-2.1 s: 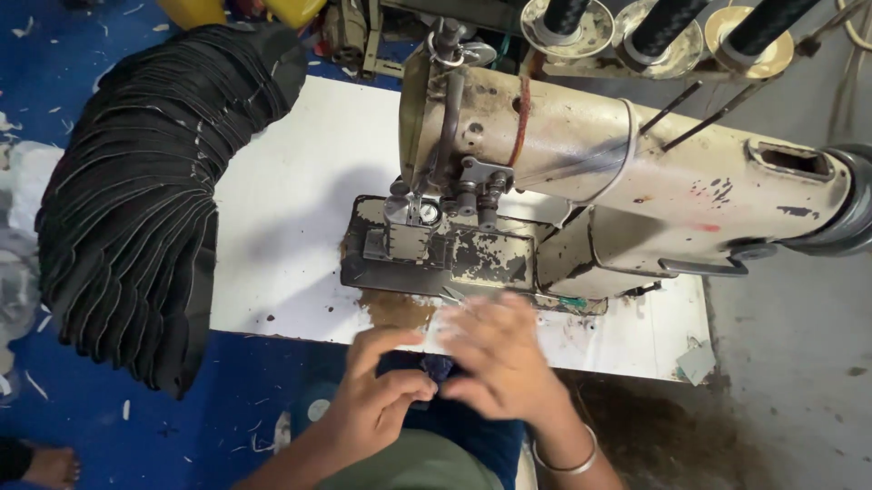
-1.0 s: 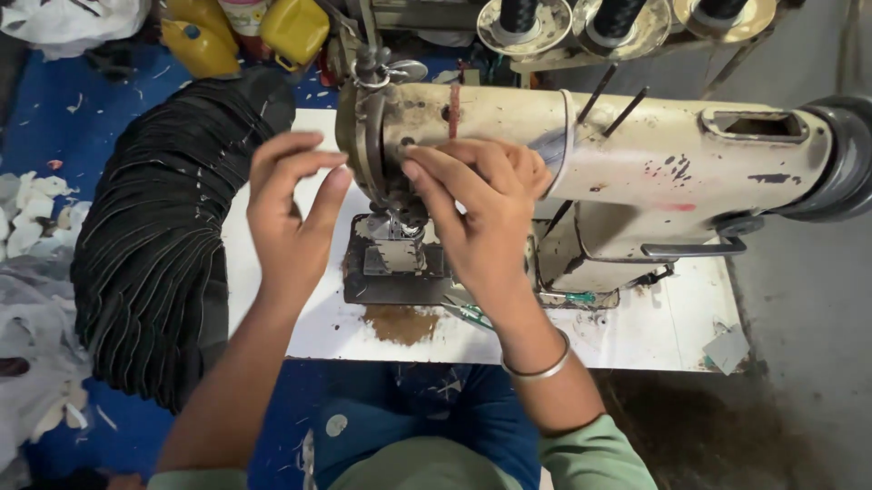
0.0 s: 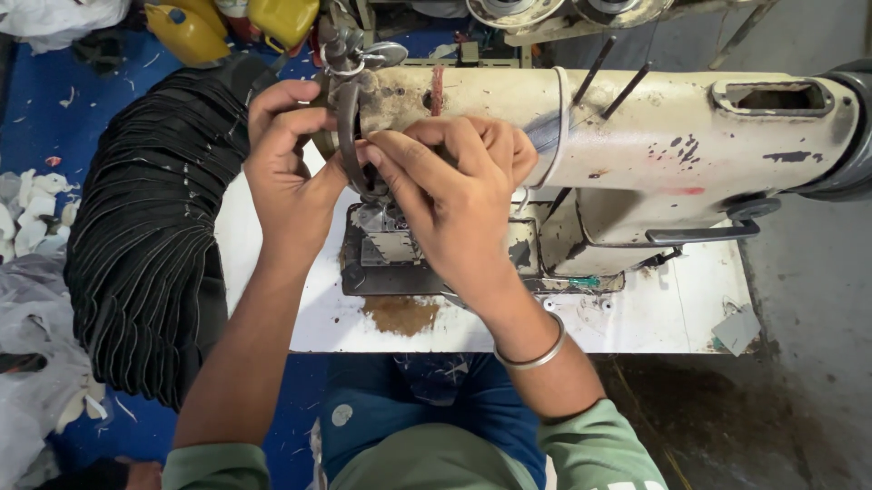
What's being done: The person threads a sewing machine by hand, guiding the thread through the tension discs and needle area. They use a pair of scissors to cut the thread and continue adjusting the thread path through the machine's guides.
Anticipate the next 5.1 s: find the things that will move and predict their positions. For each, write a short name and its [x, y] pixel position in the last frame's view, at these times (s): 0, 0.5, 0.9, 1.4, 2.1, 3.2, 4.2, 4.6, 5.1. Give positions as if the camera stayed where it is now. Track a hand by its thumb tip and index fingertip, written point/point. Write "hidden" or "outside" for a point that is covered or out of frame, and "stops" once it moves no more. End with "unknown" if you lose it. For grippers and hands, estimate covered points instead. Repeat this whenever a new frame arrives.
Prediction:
black sewing thread: [365, 143] [369, 141] [362, 142] [366, 134] [429, 211] [358, 295] [389, 226] [381, 226] [386, 204]
left hand: [371, 148]/[342, 125] [376, 146]/[346, 120] [373, 150]/[344, 123] [360, 145]/[337, 118] [278, 164]/[281, 156] [350, 289]/[351, 288] [328, 239]/[314, 231] [378, 235]/[374, 231] [359, 220]/[351, 207]
right hand: [374, 160]/[377, 134] [383, 158]/[384, 134] [371, 158]/[375, 135] [378, 146]/[382, 125] [433, 218]/[444, 208] [373, 304]/[370, 294] [388, 232]/[397, 220] [387, 235]/[391, 221] [387, 208]/[416, 237]

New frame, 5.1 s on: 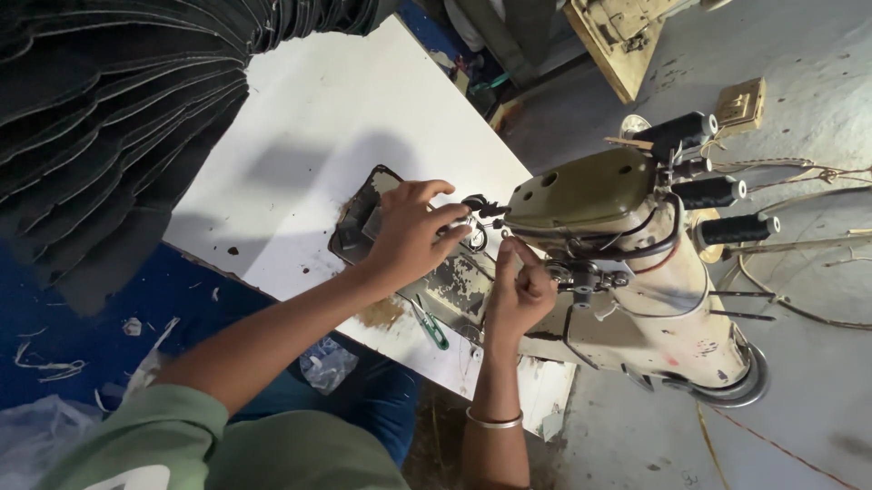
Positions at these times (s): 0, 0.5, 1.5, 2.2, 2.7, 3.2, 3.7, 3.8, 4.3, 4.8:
black sewing thread: [504, 238] [498, 232] [493, 226] [478, 302] [464, 276] [450, 280] stops
left hand: [465, 229]/[464, 213] [443, 207]/[441, 204] [482, 239]/[479, 232] [472, 307]/[482, 298] [465, 238]/[473, 226] stops
right hand: [508, 245]/[509, 281] [501, 238]/[510, 233] [495, 235]/[504, 228] [476, 309]/[482, 307] [456, 319]/[458, 316] [435, 325]/[437, 321] [424, 327]/[427, 321] [422, 327]/[424, 320] [422, 323]/[423, 318] [426, 321]/[425, 317]

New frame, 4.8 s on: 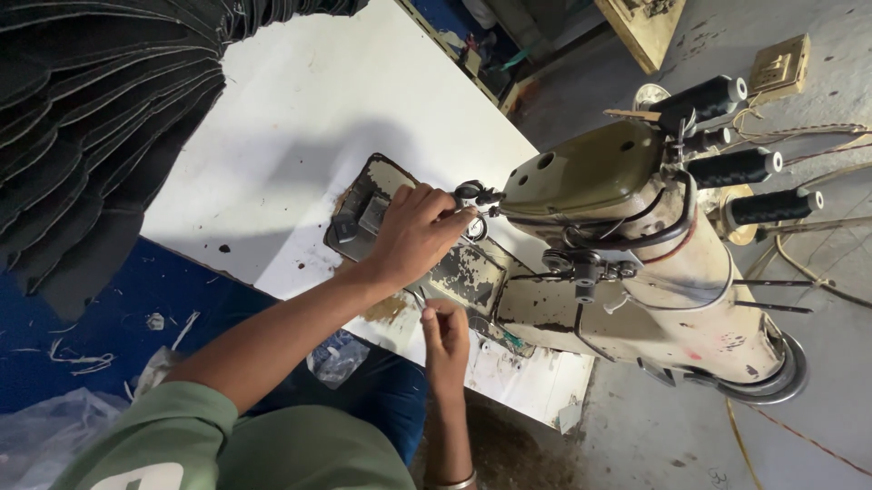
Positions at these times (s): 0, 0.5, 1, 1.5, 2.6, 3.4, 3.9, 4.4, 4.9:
black sewing thread: [444, 269] [460, 257] [457, 259] [478, 245] [485, 212] [459, 250] [425, 262] [406, 253] [457, 245]
left hand: [461, 226]/[473, 211] [461, 225]/[469, 211] [460, 225]/[470, 211] [458, 222]/[471, 208] [462, 221]/[473, 206] [463, 219]/[460, 214] [429, 251]/[427, 247] [394, 263]/[397, 263] [437, 273]/[450, 287]
right hand: [427, 312]/[427, 308] [455, 290]/[455, 284] [448, 296]/[446, 291] [482, 270]/[479, 266] [491, 221]/[488, 218] [465, 276]/[463, 275] [416, 303]/[419, 294] [421, 258]/[457, 221] [812, 320]/[844, 320]

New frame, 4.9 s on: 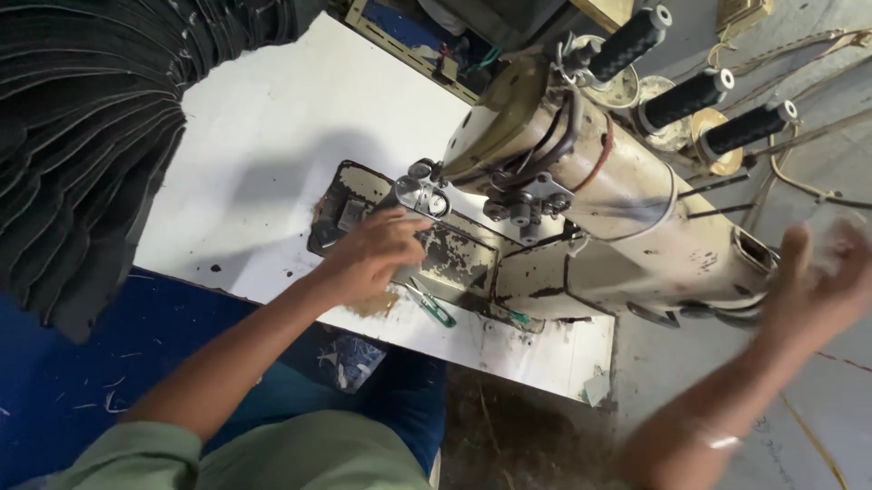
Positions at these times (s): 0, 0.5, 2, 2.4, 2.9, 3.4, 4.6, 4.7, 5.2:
green thread snips: [432, 305] [432, 305] [432, 305] [432, 305] [432, 305] [432, 305] [430, 323] [423, 339] [395, 374]
black sewing thread: [422, 229] [431, 216] [421, 204] [419, 216] [429, 196] [430, 208] hidden hidden hidden
grey sewing machine handwheel: [756, 310] [786, 297] [774, 292] [774, 294] [776, 296] [782, 310] stops
left hand: [409, 259]/[421, 270] [418, 231]/[430, 234] [408, 232]/[420, 216] [417, 232]/[416, 226] [433, 205]/[419, 181] [427, 217]/[426, 213] [403, 199]/[407, 187] [386, 210]/[380, 201] [367, 202]/[374, 189]
right hand: [799, 236]/[836, 229] [816, 321]/[793, 313] [693, 321]/[696, 304] [791, 280]/[768, 292] [815, 277]/[780, 285] [525, 265]/[546, 251] [428, 330]/[431, 325] [421, 345]/[423, 340] [394, 382]/[399, 373]

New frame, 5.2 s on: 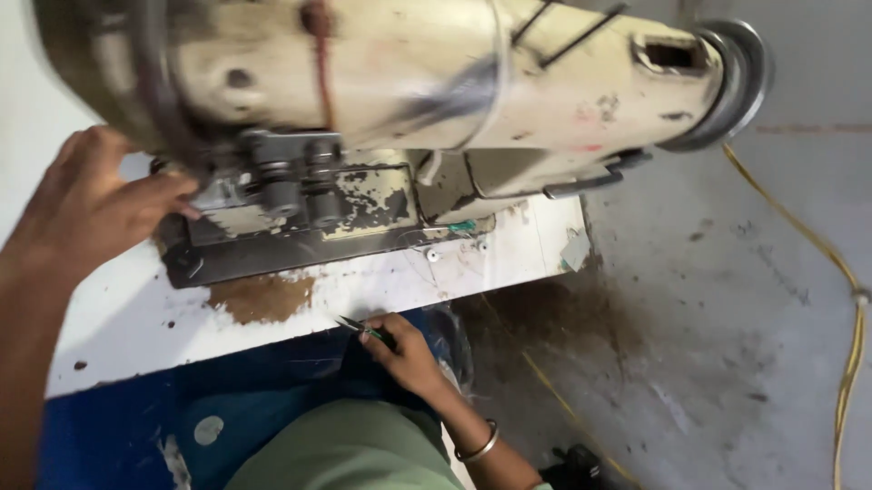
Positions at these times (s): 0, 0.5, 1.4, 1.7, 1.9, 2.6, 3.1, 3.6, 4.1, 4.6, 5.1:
green thread snips: [365, 329] [366, 343] [351, 264] [240, 196] [254, 186] [122, 222] [172, 231] [335, 263] [327, 291] stops
small metal bobbin: hidden hidden [188, 162] [188, 162] [188, 162] [186, 167] [204, 156] [251, 279] [281, 356] [320, 357] [363, 353]
left hand: [187, 187]/[187, 165] [152, 219]/[153, 197] [198, 265]/[179, 262] [193, 269]/[168, 263] [195, 263]/[173, 259] [202, 184]/[172, 168] [214, 165]/[192, 153] [319, 305]/[313, 279] [289, 362]/[282, 343] [324, 367]/[322, 347] [397, 349]/[402, 337]
right hand: [365, 340]/[370, 327] [363, 352]/[364, 338] [358, 259]/[368, 244] [293, 169]/[323, 148] [306, 160]/[328, 144] [247, 173]/[277, 148] [273, 179]/[304, 158] [379, 256]/[390, 243] [560, 241]/[564, 241] [523, 281]/[521, 277] [534, 343]/[533, 340]

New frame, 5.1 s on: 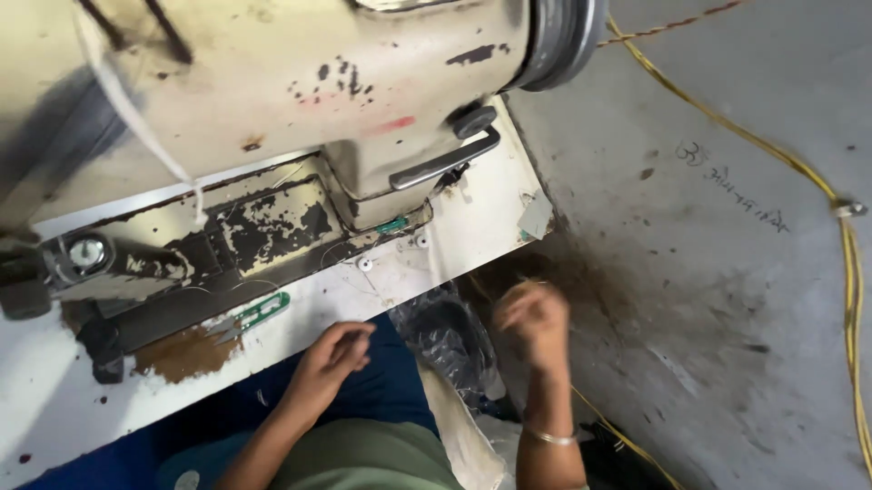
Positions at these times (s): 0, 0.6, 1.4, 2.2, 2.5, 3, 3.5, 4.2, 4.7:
small metal bobbin: [325, 352] [373, 340] hidden hidden hidden hidden hidden hidden hidden
left hand: [363, 344]/[371, 330] [375, 341]/[382, 343] [230, 341]/[238, 325] [219, 343]/[230, 327] [217, 341]/[226, 325] unknown
right hand: [506, 316]/[504, 312] [382, 350]/[377, 331] [489, 128]/[487, 127] [471, 138]/[473, 127] [467, 141]/[470, 131] [477, 176]/[468, 183] [499, 125]/[494, 118] [494, 149]/[484, 145] [495, 124]/[490, 121]

